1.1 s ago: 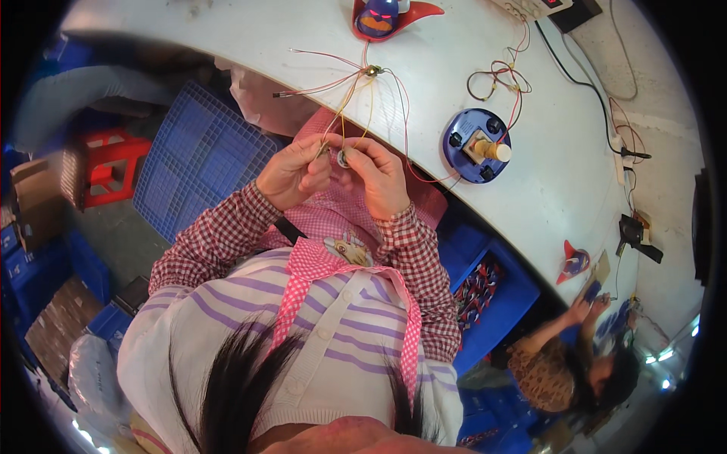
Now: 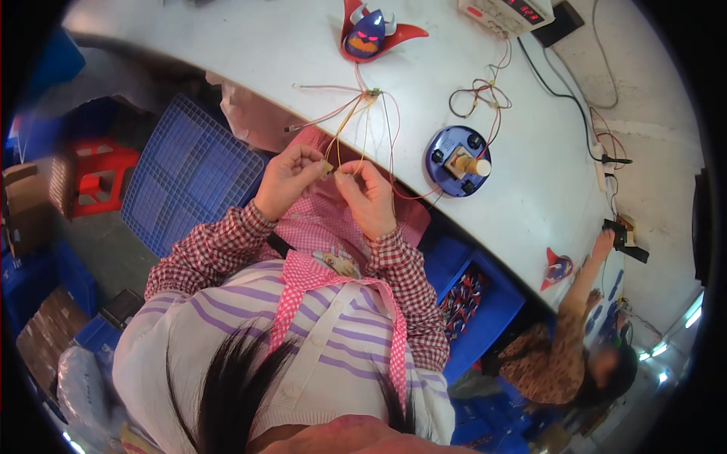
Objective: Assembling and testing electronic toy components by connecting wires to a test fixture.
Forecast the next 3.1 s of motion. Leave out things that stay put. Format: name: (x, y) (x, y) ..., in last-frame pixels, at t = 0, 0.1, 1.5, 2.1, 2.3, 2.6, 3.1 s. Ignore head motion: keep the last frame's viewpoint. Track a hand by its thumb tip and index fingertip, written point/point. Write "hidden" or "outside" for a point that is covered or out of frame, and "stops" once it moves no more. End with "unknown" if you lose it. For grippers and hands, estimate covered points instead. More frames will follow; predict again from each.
wooden test plug with white-tipped handle: (467, 165) (467, 165) (467, 165) (467, 165) (467, 165) (468, 163) (516, 174)
left hand: (323, 164)/(322, 158) (323, 164)/(322, 155) (322, 161)/(324, 158) (357, 170)/(360, 140) (445, 194)/(470, 127) (442, 185)/(462, 124) (385, 86)/(359, 23)
right hand: (339, 176)/(339, 173) (339, 176)/(339, 173) (332, 172)/(338, 167) (365, 262)/(364, 241) (458, 177)/(491, 156) (450, 158)/(464, 153) (520, 162)/(527, 163)

